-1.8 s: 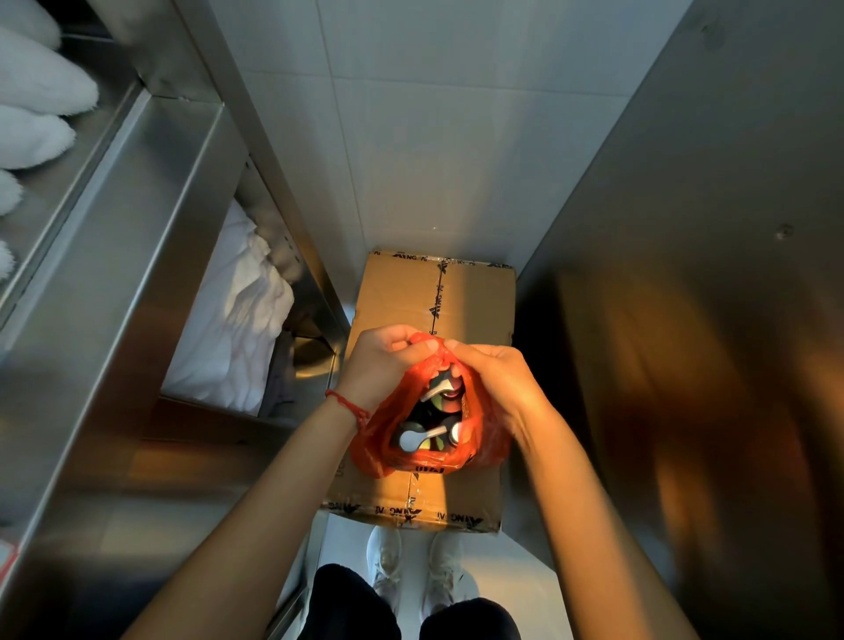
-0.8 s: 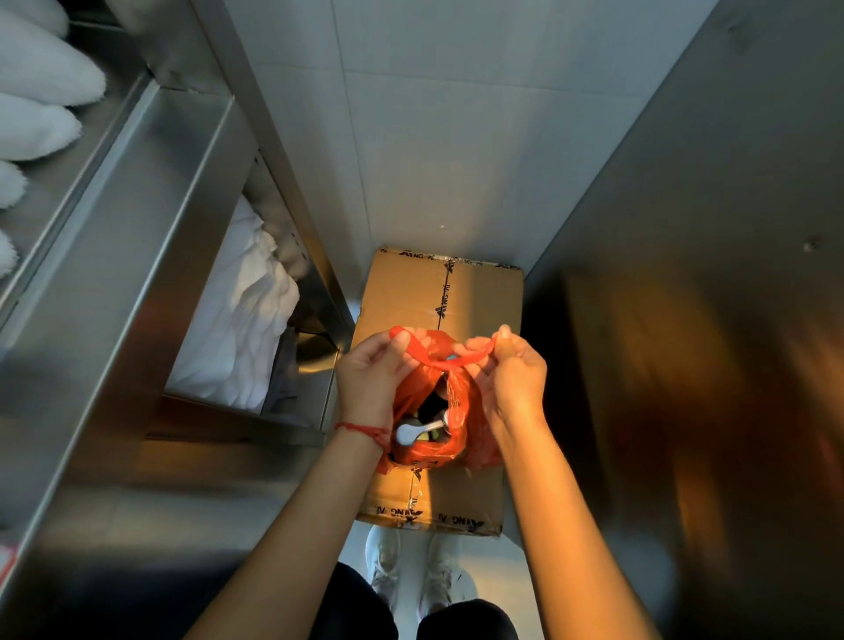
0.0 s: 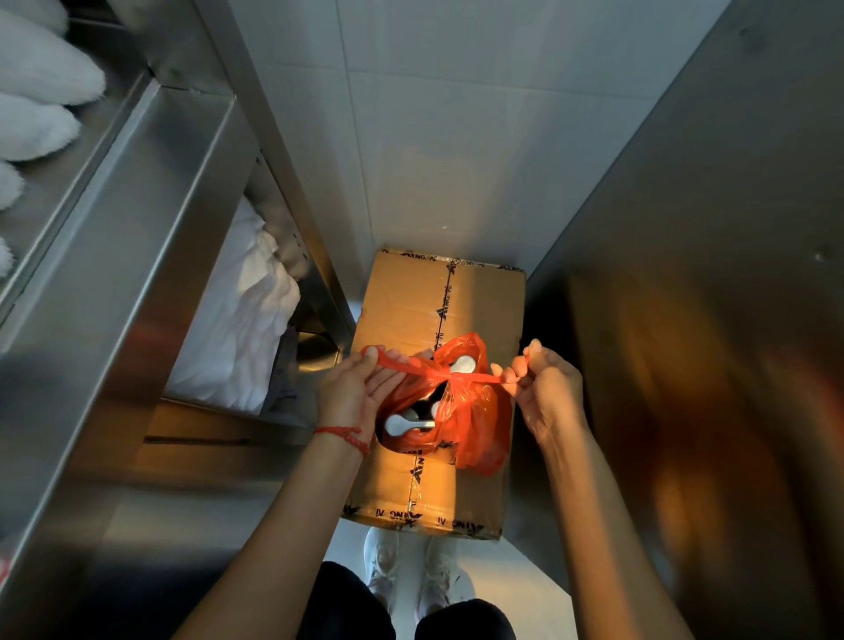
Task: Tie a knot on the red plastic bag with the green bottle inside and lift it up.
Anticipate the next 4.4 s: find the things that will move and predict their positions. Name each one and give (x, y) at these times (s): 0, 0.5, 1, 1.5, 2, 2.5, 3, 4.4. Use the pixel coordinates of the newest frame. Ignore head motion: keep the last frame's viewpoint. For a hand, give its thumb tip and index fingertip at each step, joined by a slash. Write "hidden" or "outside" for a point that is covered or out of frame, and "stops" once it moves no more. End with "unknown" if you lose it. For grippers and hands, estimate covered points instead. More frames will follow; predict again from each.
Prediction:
red plastic bag with bottles: (448, 406) (445, 409) (453, 404) (463, 407) (458, 410) (442, 413) (438, 432) outside
left hand: (376, 348)/(387, 348) (374, 354)/(384, 354) (437, 325)/(444, 326) (471, 325)/(474, 309) (458, 319)/(470, 316) (458, 317)/(470, 312) (377, 378)/(380, 355) outside
right hand: (526, 341)/(521, 357) (510, 342)/(507, 356) (500, 316)/(498, 332) (479, 304)/(475, 312) (476, 339)/(463, 320) (443, 357)/(439, 375) (458, 370)/(447, 384) outside

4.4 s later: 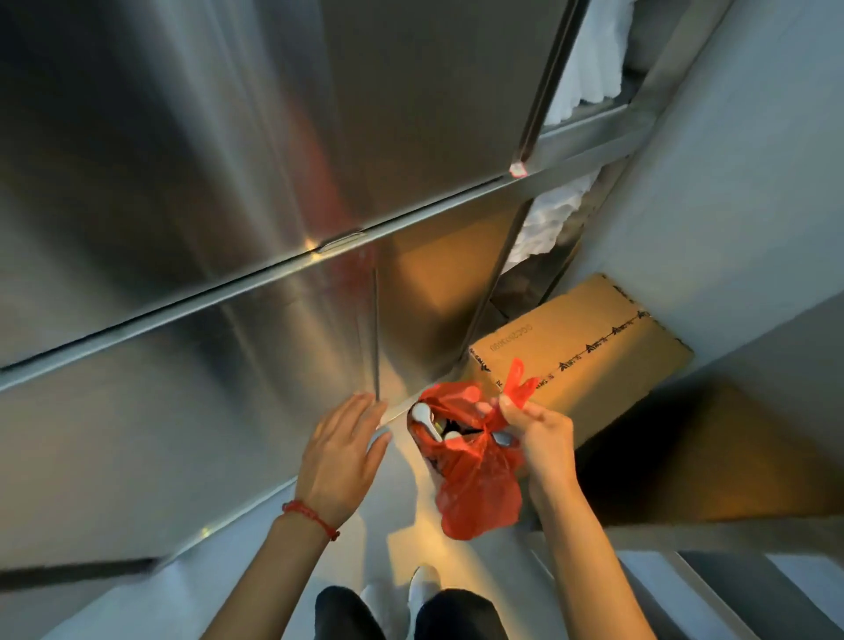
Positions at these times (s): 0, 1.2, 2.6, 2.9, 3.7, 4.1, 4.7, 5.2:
red plastic bag with bottles: (471, 458) outside hidden hidden outside outside outside outside
left hand: (387, 415)/(381, 412) outside unknown
right hand: (495, 395)/(487, 401) outside unknown

